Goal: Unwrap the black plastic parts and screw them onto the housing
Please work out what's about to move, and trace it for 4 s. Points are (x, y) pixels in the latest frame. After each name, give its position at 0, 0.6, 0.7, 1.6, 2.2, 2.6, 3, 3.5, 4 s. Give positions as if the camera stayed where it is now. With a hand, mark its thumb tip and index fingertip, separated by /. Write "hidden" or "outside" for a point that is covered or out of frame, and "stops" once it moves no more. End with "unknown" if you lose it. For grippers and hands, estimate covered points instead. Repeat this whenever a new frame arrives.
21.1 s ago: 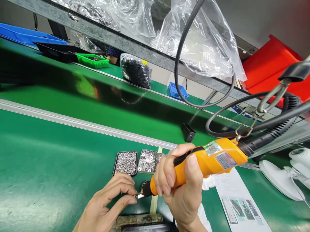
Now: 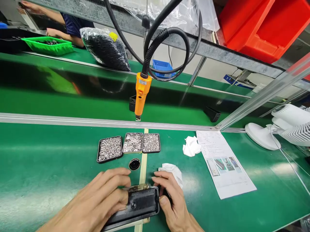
orange electric screwdriver: (141, 95) (141, 95) (141, 95) (141, 95) (141, 95) (147, 103) (140, 118) (137, 124) (135, 128)
black plastic housing: (132, 206) (131, 207) (131, 207) (130, 205) (137, 195) hidden hidden hidden hidden
small metal washer: (127, 160) (122, 209) (125, 208) (133, 204) hidden hidden hidden hidden hidden
small silver screw: hidden hidden hidden hidden hidden (116, 158) (119, 164) (118, 168) (121, 169)
left hand: (120, 198)/(124, 203) (102, 227)/(122, 208) outside/(124, 208) (109, 161)/(114, 158) (115, 145)/(116, 146) (116, 160)/(113, 159) (118, 163)/(117, 164) (116, 166)/(117, 170) (117, 168)/(123, 169)
right hand: (163, 199)/(154, 180) (168, 192)/(155, 179) (167, 191)/(155, 179) (167, 190)/(157, 180) (149, 123)/(155, 111) (134, 100)/(138, 94) (129, 105)/(126, 110) (119, 116)/(115, 120) (110, 126)/(110, 127)

